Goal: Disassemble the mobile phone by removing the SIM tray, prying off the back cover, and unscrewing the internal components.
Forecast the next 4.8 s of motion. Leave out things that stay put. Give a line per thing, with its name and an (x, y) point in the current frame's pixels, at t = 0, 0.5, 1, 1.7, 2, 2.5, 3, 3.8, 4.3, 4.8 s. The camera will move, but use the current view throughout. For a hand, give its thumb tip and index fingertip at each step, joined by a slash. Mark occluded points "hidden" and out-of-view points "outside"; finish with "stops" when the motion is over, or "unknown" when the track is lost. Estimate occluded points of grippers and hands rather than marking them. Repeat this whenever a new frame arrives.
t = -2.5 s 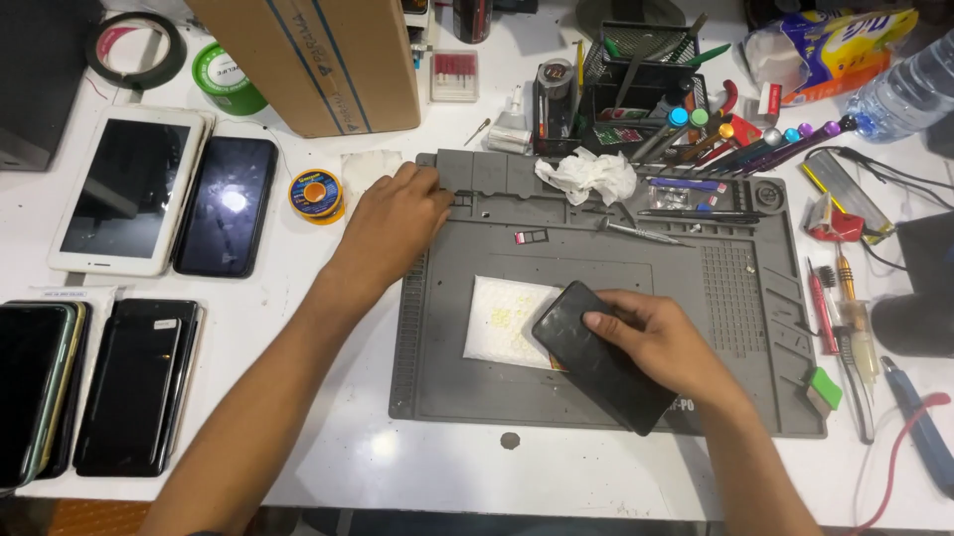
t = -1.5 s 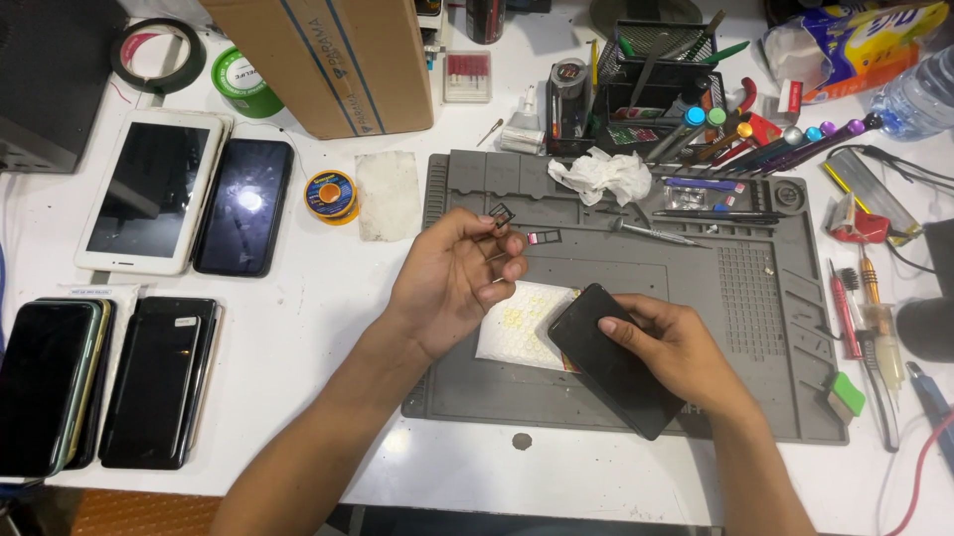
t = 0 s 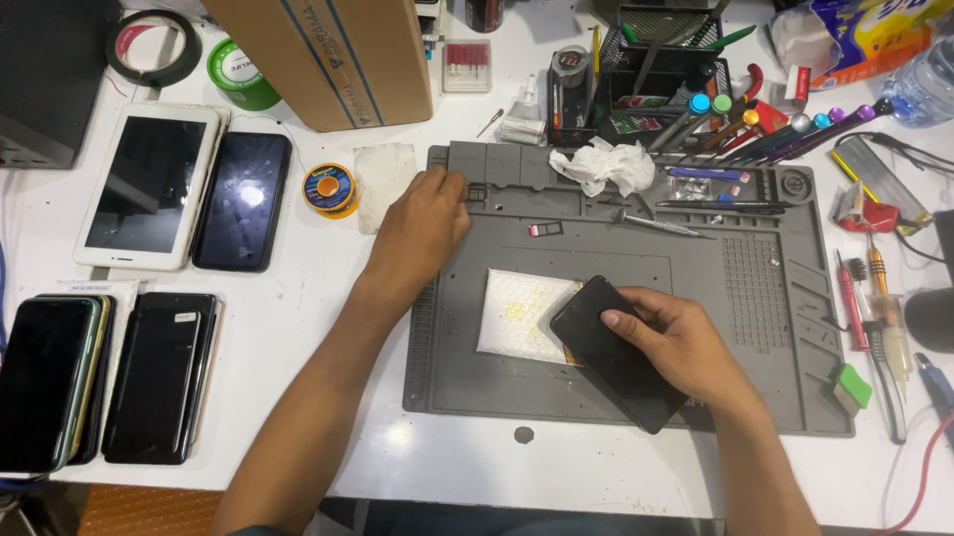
black smartphone: (616, 357) (614, 357) (614, 356) (630, 331) (626, 346) (642, 351) (584, 333) (562, 342) (570, 347) (571, 356)
red and white flat packet: (534, 317) (534, 317) (534, 317) (549, 279) (555, 288) stops
left hand: (453, 205)/(459, 200) (459, 210)/(452, 198) (463, 219)/(460, 194) (607, 342)/(616, 308) (624, 367)/(617, 288) (642, 389)/(631, 282) (589, 300)/(606, 287) (580, 328)/(602, 287) (576, 332)/(618, 324) (582, 347)/(628, 318)
right hand: (597, 317)/(594, 298) (597, 315)/(591, 299) (598, 315)/(592, 298) (665, 295)/(638, 271) (639, 293)/(607, 280) (638, 292)/(602, 293) (612, 387)/(611, 313) outside unknown

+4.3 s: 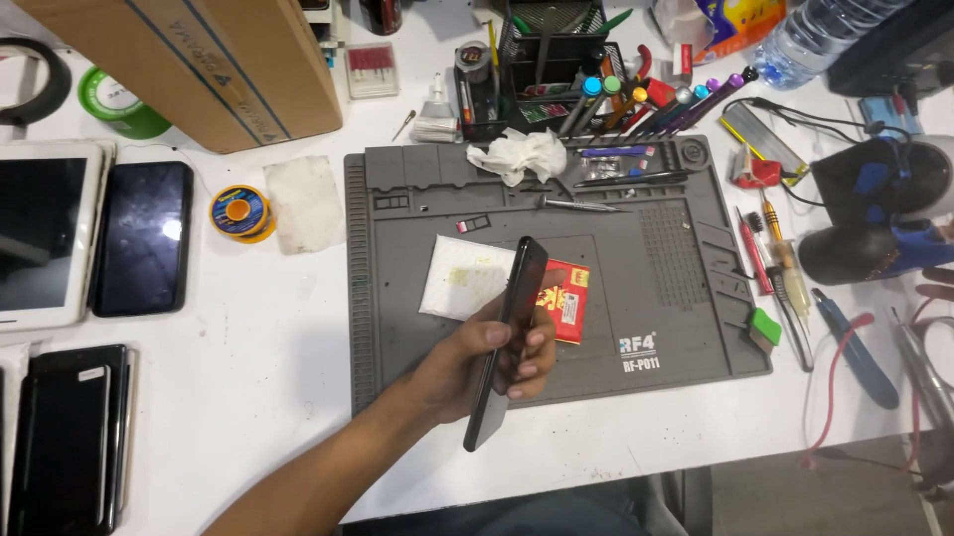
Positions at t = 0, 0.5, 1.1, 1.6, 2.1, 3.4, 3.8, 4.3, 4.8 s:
black smartphone: (502, 344) (505, 352) (506, 345) (520, 353) (540, 353) (541, 350) (535, 348) (534, 354) (530, 371)
left hand: (504, 329)/(547, 313) (511, 342)/(556, 306) (512, 331)/(565, 279) (533, 357)/(560, 284) (567, 391)/(575, 290) (571, 400)/(565, 277) (559, 385)/(562, 280) (559, 391)/(567, 292) (545, 396)/(572, 281)

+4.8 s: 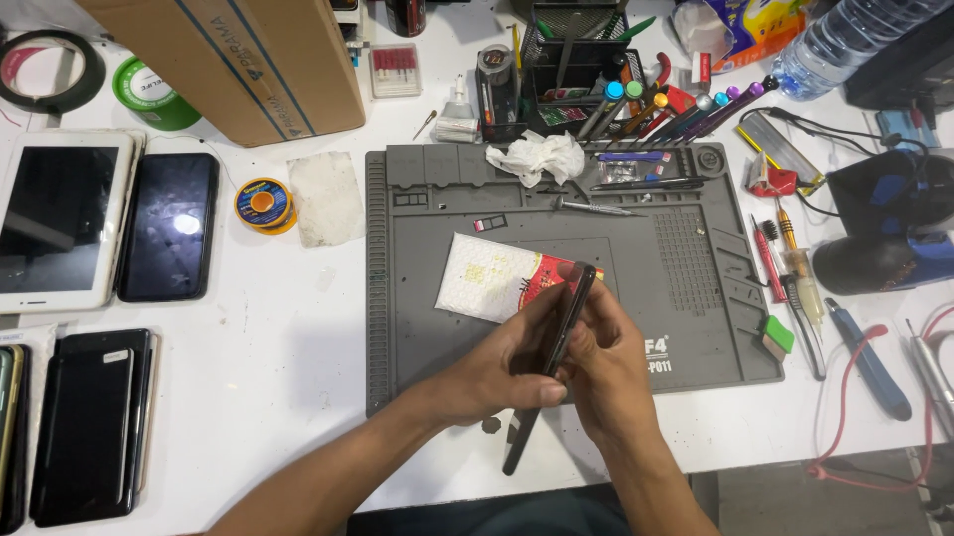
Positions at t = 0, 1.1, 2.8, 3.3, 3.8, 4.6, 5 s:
black smartphone: (547, 362) (552, 360) (583, 319) (511, 286) (420, 273) (442, 273) (443, 274)
left hand: (562, 384)/(589, 276) (576, 383)/(599, 290) (530, 328)/(562, 317) (514, 297)/(532, 262) (437, 282)/(438, 256) (454, 285)/(443, 219) (458, 286)/(446, 218)
right hand: (578, 326)/(561, 278) (579, 332)/(573, 251) (707, 219)/(656, 229) unknown

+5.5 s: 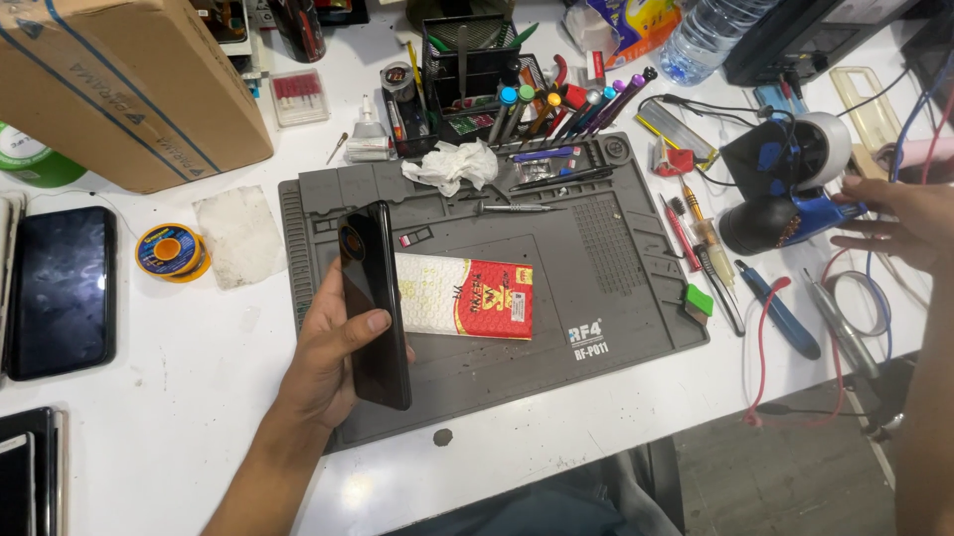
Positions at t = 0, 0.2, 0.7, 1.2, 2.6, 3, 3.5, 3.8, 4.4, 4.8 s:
left hand: (386, 314)/(374, 245) (392, 315)/(380, 243) (391, 314)/(381, 246) (392, 315)/(383, 247) (396, 316)/(387, 245) (397, 317)/(387, 247) (399, 316)/(388, 245) (400, 318)/(390, 248) stops
right hand: (838, 176)/(844, 188) (846, 142)/(843, 175) (848, 138)/(838, 165) (848, 125)/(817, 191) (811, 181)/(829, 190) (844, 180)/(842, 183) (868, 214)/(874, 203) (866, 243)/(880, 231) (852, 237)/(851, 236) (892, 196)/(852, 237)

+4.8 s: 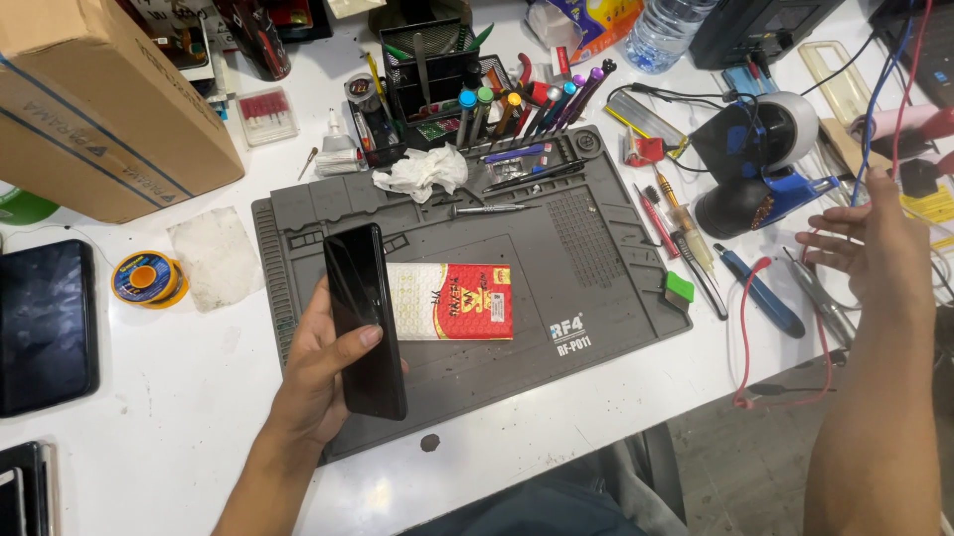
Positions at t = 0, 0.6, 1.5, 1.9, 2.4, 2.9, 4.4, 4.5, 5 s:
black smartphone: (365, 320) (365, 321) (364, 318) (366, 319) (366, 318) (366, 316) (369, 324) (370, 325) (369, 366)
left hand: (377, 329)/(366, 265) (376, 330)/(367, 267) (372, 327)/(364, 265) (372, 327)/(367, 269) (371, 325)/(367, 265) (371, 324)/(366, 267) (370, 326)/(380, 272) (369, 328)/(382, 275) (361, 366)/(397, 299)
right hand: (863, 171)/(828, 214) (842, 177)/(820, 200) (851, 207)/(849, 224) (864, 175)/(833, 208) (862, 204)/(852, 219) (863, 197)/(855, 200) (832, 202)/(819, 204) (823, 205)/(818, 202) (814, 204)/(796, 203)

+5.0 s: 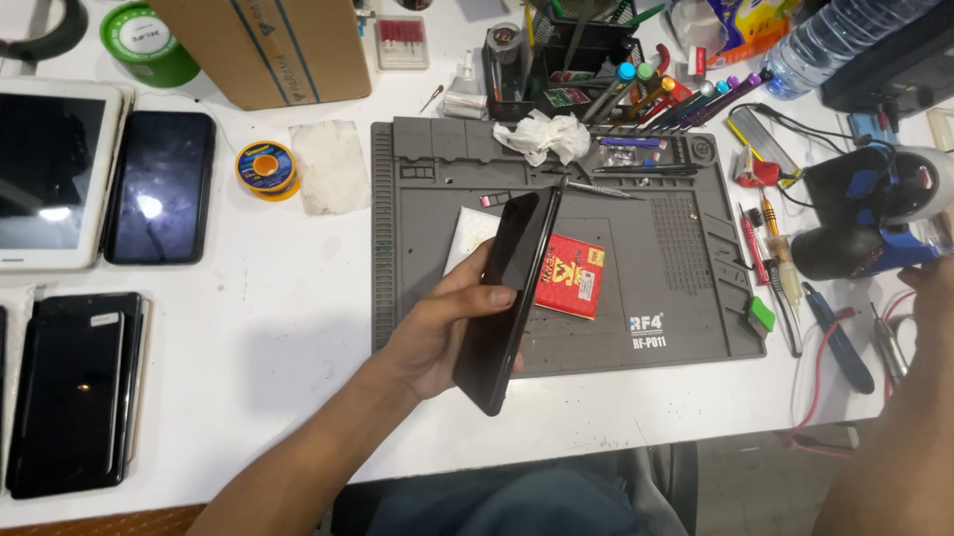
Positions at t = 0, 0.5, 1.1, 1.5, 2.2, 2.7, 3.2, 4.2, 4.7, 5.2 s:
black smartphone: (505, 301) (505, 300) (514, 306) (515, 305) (507, 298) (474, 273) (471, 272) (469, 275) (480, 280) (469, 271)
left hand: (509, 298)/(540, 245) (507, 296)/(529, 249) (527, 318)/(534, 252) (526, 319)/(532, 248) (519, 309)/(516, 244) (510, 293)/(462, 222) (509, 288)/(461, 222) (516, 296)/(453, 221) (525, 305)/(468, 236) (509, 288)/(455, 217)

